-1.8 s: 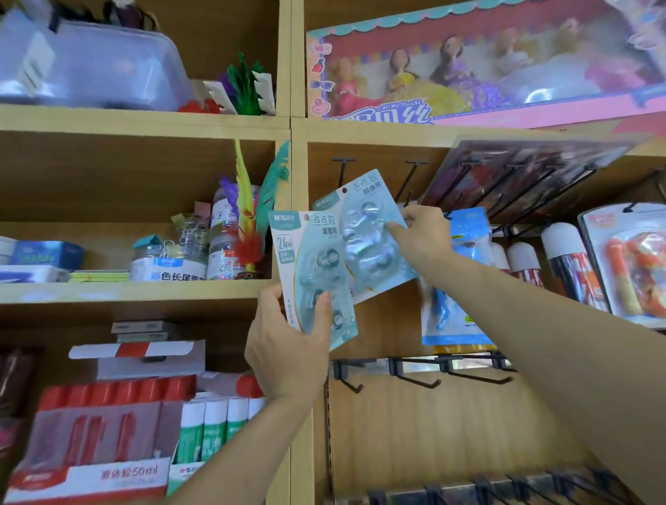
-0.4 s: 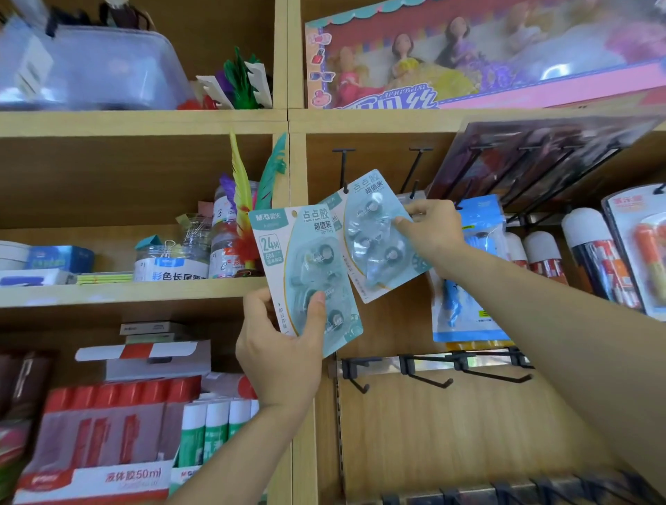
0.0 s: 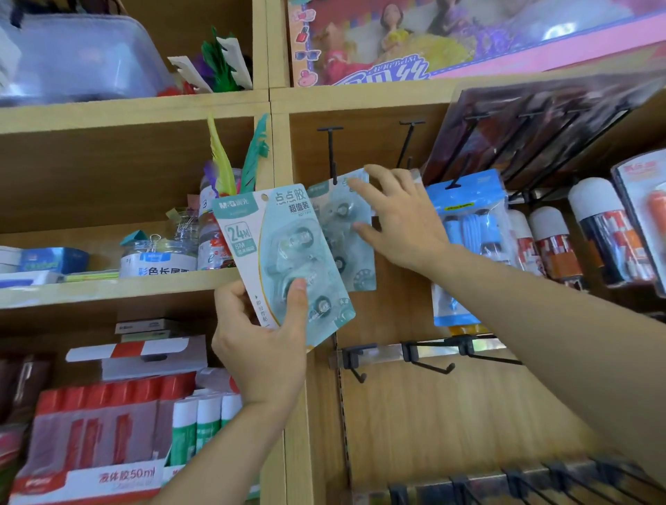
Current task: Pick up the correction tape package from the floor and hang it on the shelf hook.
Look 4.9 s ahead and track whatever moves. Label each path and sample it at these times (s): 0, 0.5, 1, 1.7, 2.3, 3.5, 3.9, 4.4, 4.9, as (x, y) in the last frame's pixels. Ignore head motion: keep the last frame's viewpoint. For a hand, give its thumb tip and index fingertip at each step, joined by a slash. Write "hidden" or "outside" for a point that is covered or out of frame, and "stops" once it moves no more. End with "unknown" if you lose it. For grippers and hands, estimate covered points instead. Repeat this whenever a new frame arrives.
teal correction tape pack: (341, 233) (342, 244) (344, 255) (335, 258) (323, 262) stops
teal correction tape pack: (285, 267) (282, 268) (286, 269) (311, 252) (364, 219) (355, 216) (357, 212) (354, 211) (349, 233)
left hand: (300, 278)/(263, 286) (291, 279)/(260, 294) (294, 280)/(265, 293) (309, 275)/(282, 275) (301, 315)/(281, 268) (301, 317)/(284, 272) stops
right hand: (357, 222)/(355, 181) (334, 254)/(326, 211) (332, 242)/(330, 221) (345, 252)/(342, 245) (378, 206)/(382, 201) (374, 200)/(371, 189) (370, 190)/(383, 149) (371, 192)/(363, 178) (361, 217)/(366, 211)

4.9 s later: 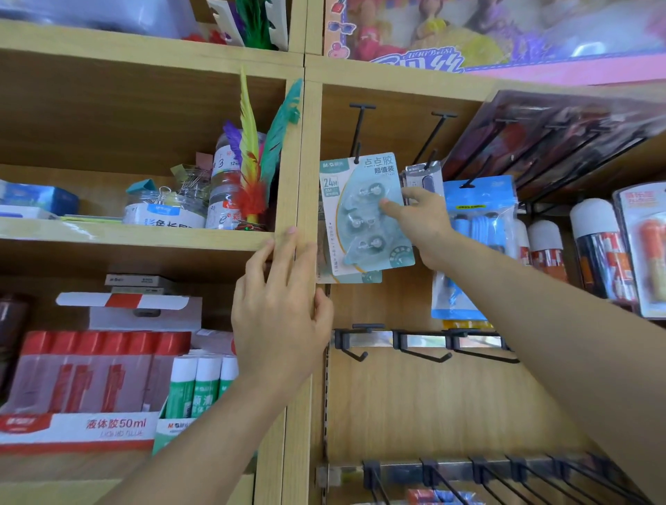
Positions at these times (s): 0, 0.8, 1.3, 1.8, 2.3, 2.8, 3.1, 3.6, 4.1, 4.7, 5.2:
teal correction tape pack: (366, 214) (354, 225) (350, 234) (354, 240) stops
left hand: (311, 292)/(303, 248) (310, 293)/(305, 249) (313, 291)/(307, 248) (332, 327)/(326, 289) outside unknown
right hand: (379, 201)/(384, 195) (328, 235)/(340, 192) (342, 229)/(346, 202) (413, 324)/(401, 304) outside unknown

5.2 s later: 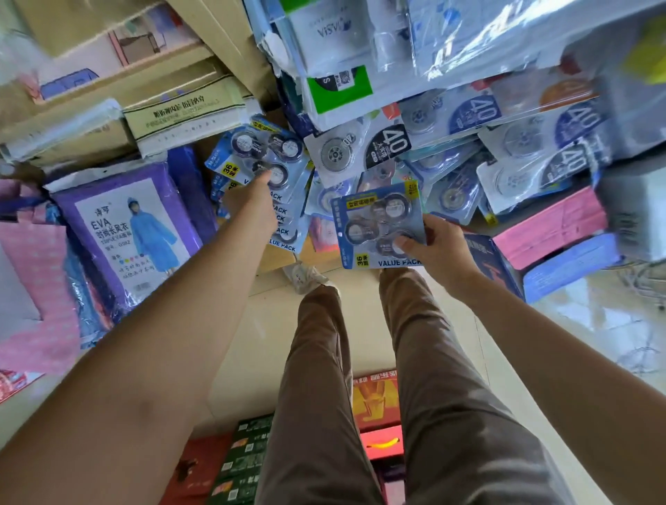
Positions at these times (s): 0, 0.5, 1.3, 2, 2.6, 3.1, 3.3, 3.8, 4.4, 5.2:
blue correction tape value pack: (379, 227) (420, 208) hidden hidden hidden hidden hidden hidden hidden hidden
right hand: (396, 241)/(406, 236) (445, 220)/(454, 224) unknown

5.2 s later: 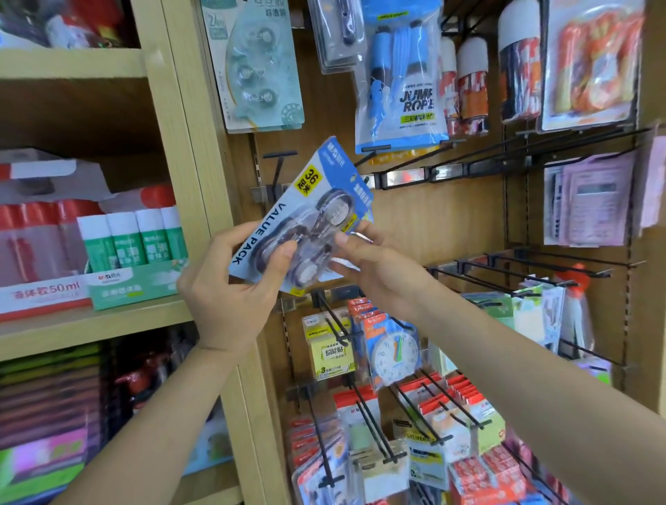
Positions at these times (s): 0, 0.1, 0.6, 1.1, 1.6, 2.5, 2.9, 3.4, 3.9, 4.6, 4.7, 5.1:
blue correction tape value pack: (333, 233) (330, 235) (315, 242) (315, 242) (315, 242) (315, 242) hidden hidden hidden hidden hidden hidden
blue correction tape value pack: (304, 219) (317, 225) (380, 233) (375, 229) (376, 227) (359, 233) (339, 228) stops
left hand: (285, 238)/(259, 225) (292, 243)/(268, 233) (279, 291)/(275, 265) (274, 293)/(268, 269) (277, 292)/(268, 272) (276, 294)/(268, 279) (275, 295)/(267, 282) (287, 332)/(296, 321) outside outside outside outside
right hand: (332, 240)/(338, 230) (347, 238)/(349, 225) (399, 218)/(404, 206) (406, 198)/(400, 195) (410, 193)/(405, 192) (332, 272)/(338, 225) (327, 262)/(327, 227) (366, 323)/(361, 316) outside outside outside outside

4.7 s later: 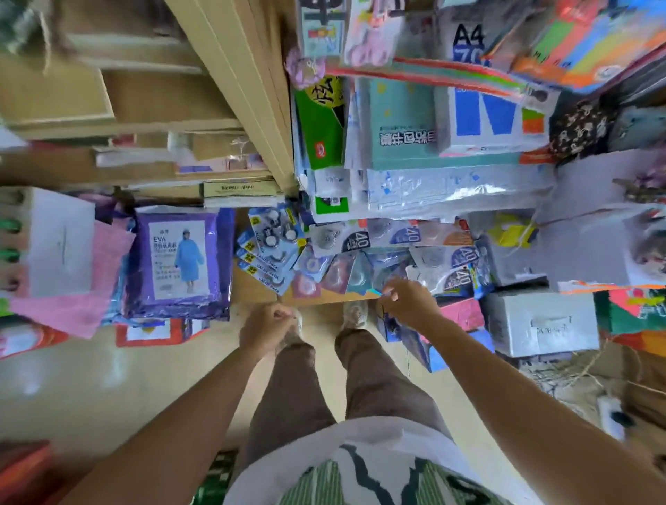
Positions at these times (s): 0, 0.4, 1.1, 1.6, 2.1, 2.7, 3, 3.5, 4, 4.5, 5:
blue correction tape value pack: (277, 229) (277, 229) (271, 234) (257, 271) (276, 278) (235, 108) hidden hidden hidden hidden hidden
pink correction tape pack: (338, 272) (338, 272) (335, 271) (334, 274) (363, 294) (559, 126) hidden hidden hidden hidden hidden
left hand: (295, 321)/(294, 320) (264, 285)/(260, 279) (277, 247)/(254, 242) (260, 285)/(247, 280) (273, 293)/(260, 281) (216, 196)/(179, 181) unknown
right hand: (384, 299)/(382, 296) (335, 282)/(338, 284) (330, 277)/(342, 274) (322, 283)/(328, 285) (360, 315)/(370, 317) (526, 231)/(547, 248) unknown

